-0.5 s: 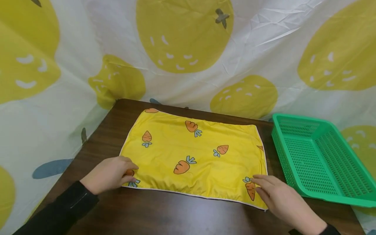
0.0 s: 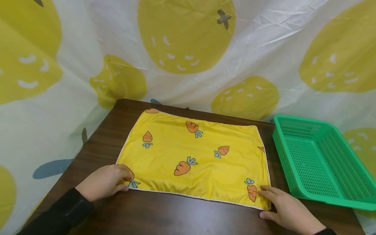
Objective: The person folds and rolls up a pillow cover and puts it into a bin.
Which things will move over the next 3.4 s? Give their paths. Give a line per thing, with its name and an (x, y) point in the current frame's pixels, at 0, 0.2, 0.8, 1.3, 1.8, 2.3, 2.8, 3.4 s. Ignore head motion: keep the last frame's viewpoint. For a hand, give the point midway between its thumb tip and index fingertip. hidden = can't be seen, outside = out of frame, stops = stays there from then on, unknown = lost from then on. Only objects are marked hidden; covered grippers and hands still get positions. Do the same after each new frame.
left hand: (132, 180) (132, 180) (133, 181) (129, 176) (130, 170) (127, 163) (116, 169) (114, 136)
right hand: (250, 197) (250, 196) (252, 192) (255, 190) (254, 191) (258, 188) (263, 202) (272, 164)

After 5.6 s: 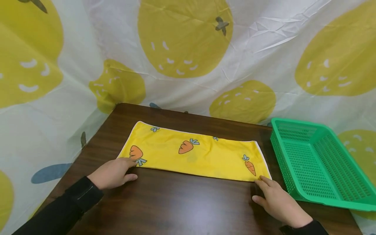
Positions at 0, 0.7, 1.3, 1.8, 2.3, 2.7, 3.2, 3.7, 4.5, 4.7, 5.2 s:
yellow carrot-print pillow cover: (194, 153) (192, 149) (184, 145) (177, 144) (173, 146) (173, 146) (173, 147) (173, 147) (174, 147) (177, 149) (179, 153)
left hand: (139, 169) (134, 153) (129, 139) (124, 129) (130, 129) (188, 164) (218, 194) (219, 187) (212, 192) (212, 196) (210, 198)
right hand: (246, 183) (238, 179) (225, 184) (212, 192) (214, 181) (224, 176) (222, 176) (221, 178) (225, 168) (228, 172) (226, 171)

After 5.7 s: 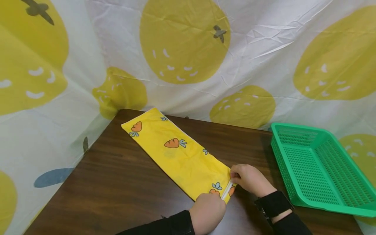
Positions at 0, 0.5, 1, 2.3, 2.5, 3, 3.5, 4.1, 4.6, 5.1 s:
yellow carrot-print pillow cover: (179, 158) (179, 158) (179, 158) (179, 158) (180, 159) (181, 160) (182, 160) (182, 161) (182, 160) (186, 164)
left hand: (212, 205) (216, 211) (217, 211) (213, 210) (211, 211) (204, 207) (204, 204) (205, 209) (203, 210) (207, 218)
right hand: (226, 175) (227, 175) (226, 177) (222, 178) (222, 177) (221, 181) (221, 182) (223, 181) (224, 186) (230, 190)

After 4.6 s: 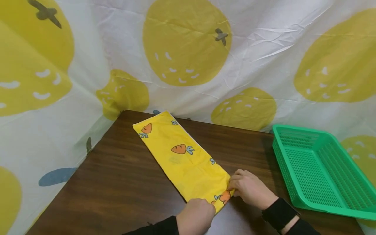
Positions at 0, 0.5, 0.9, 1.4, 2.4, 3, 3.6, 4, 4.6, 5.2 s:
yellow carrot-print pillow cover: (183, 161) (187, 165) (187, 166) (186, 165) (185, 164) (185, 163) (191, 166) stops
left hand: (204, 211) (208, 219) (208, 219) (207, 217) (205, 221) (203, 213) (200, 220) (203, 221) (206, 214) (199, 215)

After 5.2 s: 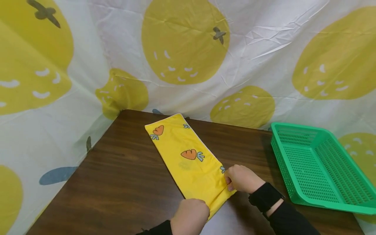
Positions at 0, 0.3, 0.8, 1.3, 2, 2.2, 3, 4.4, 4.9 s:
yellow carrot-print pillow cover: (190, 163) (191, 163) (191, 163) (191, 162) (195, 164) (195, 163) (194, 162) (198, 161) (197, 161)
left hand: (199, 212) (199, 215) (198, 214) (194, 202) (197, 206) (196, 206) (203, 210) (196, 204) (192, 203)

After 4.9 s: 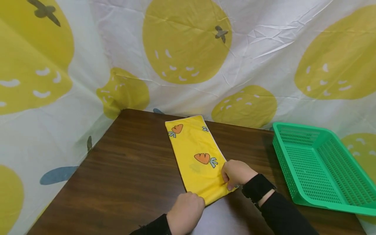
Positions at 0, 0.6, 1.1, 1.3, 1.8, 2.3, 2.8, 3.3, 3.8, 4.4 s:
yellow carrot-print pillow cover: (199, 161) (199, 160) (198, 159) (199, 159) (201, 160) (209, 164) (209, 166) (207, 168) stops
left hand: (193, 203) (190, 195) (191, 195) (192, 197) (191, 199) (191, 195) (187, 192) (180, 198) (181, 203) (181, 203)
right hand: (223, 181) (223, 181) (222, 182) (222, 185) (225, 189) (226, 197) (223, 202) (218, 204) stops

